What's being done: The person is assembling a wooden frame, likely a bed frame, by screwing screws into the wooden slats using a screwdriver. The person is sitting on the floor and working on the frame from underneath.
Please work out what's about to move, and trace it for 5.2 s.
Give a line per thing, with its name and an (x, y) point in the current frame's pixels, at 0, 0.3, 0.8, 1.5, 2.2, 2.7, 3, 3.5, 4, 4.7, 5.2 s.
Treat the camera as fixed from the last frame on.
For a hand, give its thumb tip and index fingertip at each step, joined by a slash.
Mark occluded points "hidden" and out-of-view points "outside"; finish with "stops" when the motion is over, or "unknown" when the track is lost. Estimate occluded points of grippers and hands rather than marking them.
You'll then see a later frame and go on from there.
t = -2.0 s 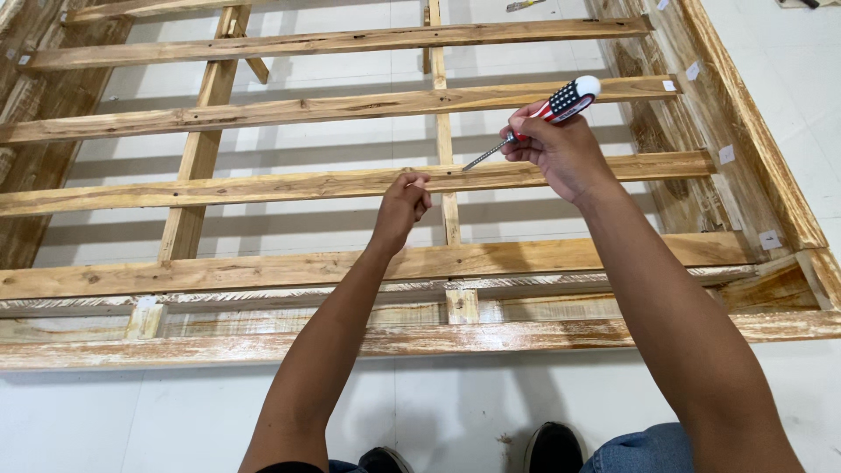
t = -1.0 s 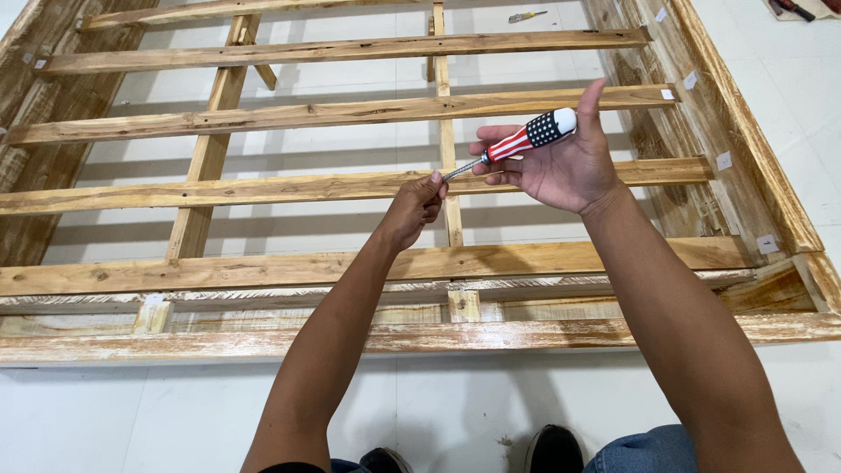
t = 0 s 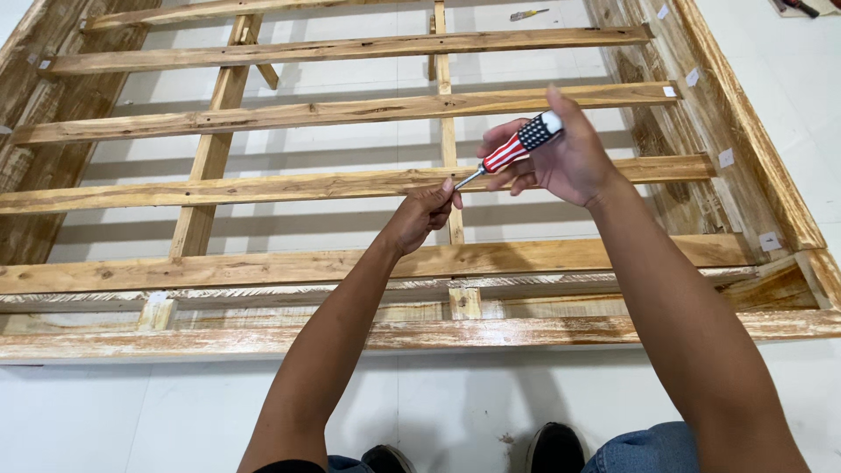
screwdriver with stars-and-stripes handle: (505, 155) (484, 154) (465, 146) (464, 142) (453, 156) (454, 160) (451, 157) (451, 166) (448, 166) (458, 173) hidden
left hand: (450, 178)/(461, 203) (435, 178)/(454, 192) (433, 167)/(444, 166) (463, 170)/(463, 166) (461, 174)/(459, 174) (460, 170)/(451, 172) (457, 165)/(450, 166) (459, 174)/(456, 175) (453, 177)/(447, 178) (442, 181)/(457, 178) (430, 208)/(443, 205)
right hand: (562, 87)/(482, 135) (499, 116)/(488, 129) (453, 127)/(467, 119) (449, 129)/(463, 122) (453, 154)/(457, 143) (454, 164)/(443, 155) (451, 157)/(460, 142) (454, 155)/(458, 140) (454, 170)/(442, 157) (458, 163)/(475, 157) (462, 161)/(461, 157)

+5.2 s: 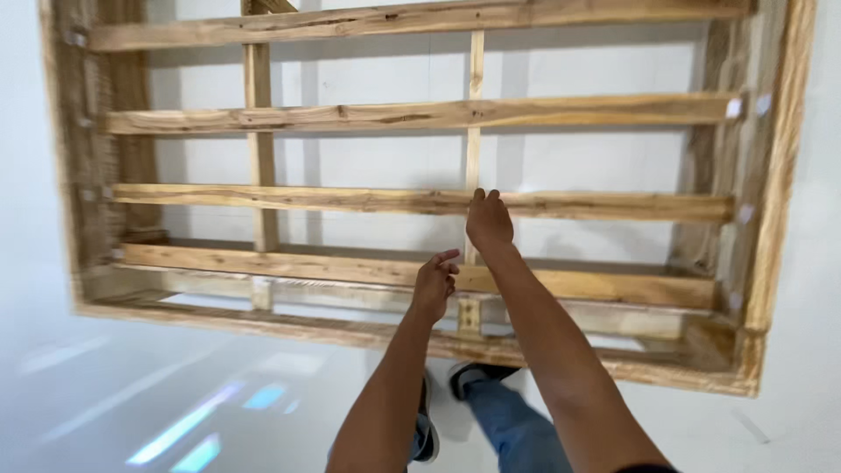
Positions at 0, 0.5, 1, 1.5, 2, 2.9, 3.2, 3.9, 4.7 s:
left hand: (444, 264)/(457, 253) (441, 235)/(455, 234) (456, 175)/(466, 178) (486, 147)/(496, 152) (523, 140)/(539, 145) (500, 182)/(517, 193) (495, 197)/(508, 208) (494, 206)/(500, 204) (493, 201)/(497, 201)
right hand: (476, 213)/(478, 200) (461, 209)/(463, 207) (459, 195)/(460, 198) (483, 217)/(483, 206) (495, 192)/(509, 199) (500, 189)/(512, 197) (483, 191)/(506, 208) (486, 192)/(509, 204) (479, 199)/(497, 193)

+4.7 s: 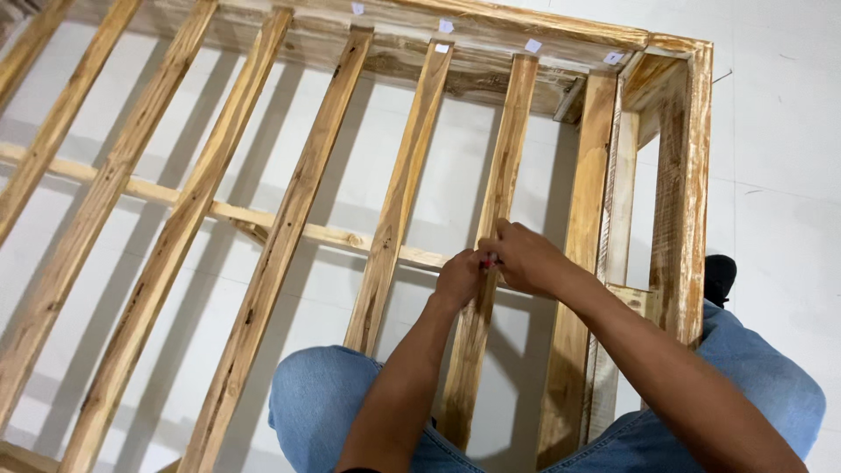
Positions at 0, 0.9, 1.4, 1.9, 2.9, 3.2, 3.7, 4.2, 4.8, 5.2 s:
screwdriver with stars-and-stripes handle: (490, 259) (483, 258) (487, 260) (487, 258) (482, 262) (486, 260) (486, 260) (485, 256) (447, 157) (415, 202)
left hand: (484, 267)/(482, 265) (477, 272)/(477, 265) (479, 272)/(476, 267) (475, 271)/(476, 262) (479, 273)/(478, 270) (479, 269)/(482, 265) (480, 272)/(480, 265) (478, 260)/(477, 257) (384, 181)/(393, 178) (334, 204)/(347, 215)
right hand: (492, 269)/(487, 248) (493, 257)/(511, 255) (503, 264)/(488, 254) (499, 259)/(500, 242) (496, 264)/(490, 244) (497, 263)/(499, 244) (495, 266)/(485, 266) (494, 254)/(488, 222) (464, 137)/(469, 135) (426, 188)/(426, 183)

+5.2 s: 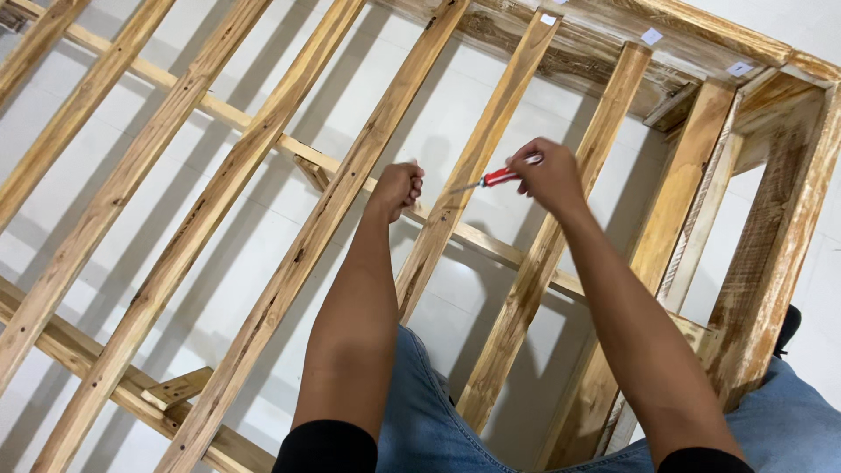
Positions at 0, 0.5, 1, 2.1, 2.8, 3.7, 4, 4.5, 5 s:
screwdriver with stars-and-stripes handle: (498, 176) (478, 196) (476, 197) (446, 198) (438, 195) (446, 204) (446, 202) (452, 198) (442, 201)
left hand: (408, 159)/(419, 173) (410, 173)/(420, 173) (412, 171)/(422, 168) (451, 217)/(447, 217) (458, 218)/(443, 209) (462, 215)/(450, 213) stops
right hand: (515, 164)/(515, 159) (483, 188)/(487, 185) (480, 187)/(483, 186) (443, 206)/(446, 195) (426, 169)/(424, 169) (444, 198)/(465, 184) (461, 210)/(447, 203) (440, 210)/(456, 185) (449, 208)/(455, 181)

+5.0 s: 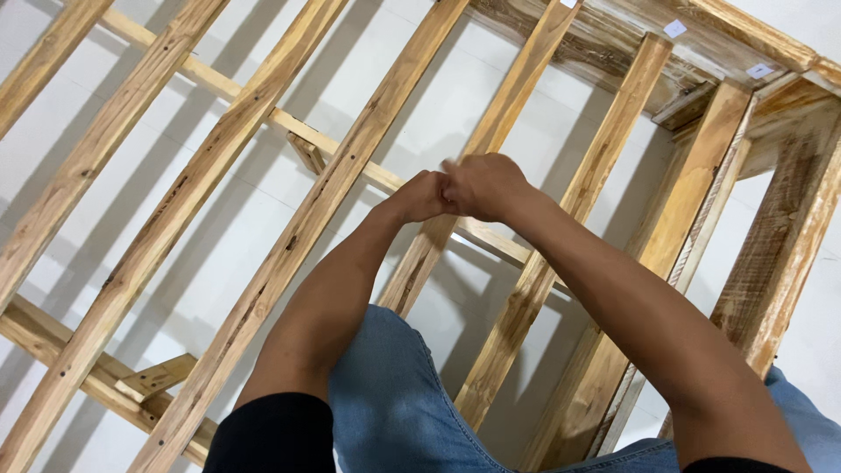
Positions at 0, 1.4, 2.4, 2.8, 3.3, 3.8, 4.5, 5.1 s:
screwdriver with stars-and-stripes handle: (449, 192) (454, 195) (460, 192) (459, 195) (470, 180) (468, 190) (480, 169) (422, 112)
left hand: (466, 212)/(456, 204) (447, 209)/(441, 207) (449, 204)/(442, 207) (446, 207)/(441, 207) (447, 207)/(442, 202) (456, 206)/(445, 204) (462, 197)/(454, 194) (368, 153)/(363, 154)
right hand: (458, 200)/(465, 172) (464, 200)/(453, 186) (458, 193)/(474, 160) (455, 193)/(460, 170) (466, 194)/(461, 168) (468, 191)/(476, 177) (484, 179)/(478, 154) (435, 103)/(444, 90)

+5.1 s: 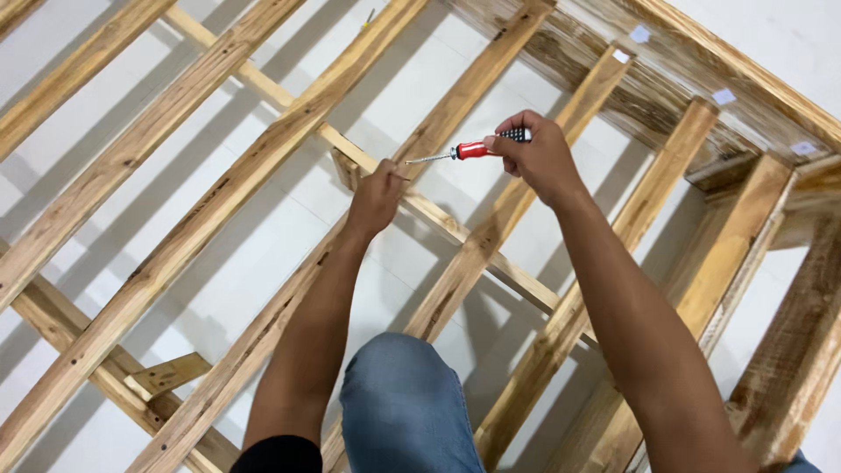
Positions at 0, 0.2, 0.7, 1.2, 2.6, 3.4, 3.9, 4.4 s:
screwdriver with stars-and-stripes handle: (473, 150) (446, 157) (422, 162) (394, 169) (395, 163) (400, 160) stops
left hand: (408, 179)/(401, 179) (363, 175)/(368, 182) (378, 166)/(389, 160) (404, 183)/(403, 185) (401, 173)/(396, 173) (412, 179)/(399, 185) (407, 175)/(405, 172) (403, 172)/(403, 175)
right hand: (488, 143)/(498, 132) (456, 148)/(467, 133) (420, 162)/(428, 147) (380, 149)/(402, 142) (389, 112)/(395, 122) (392, 111)/(383, 122) (377, 103)/(380, 109) (378, 98)/(381, 109)

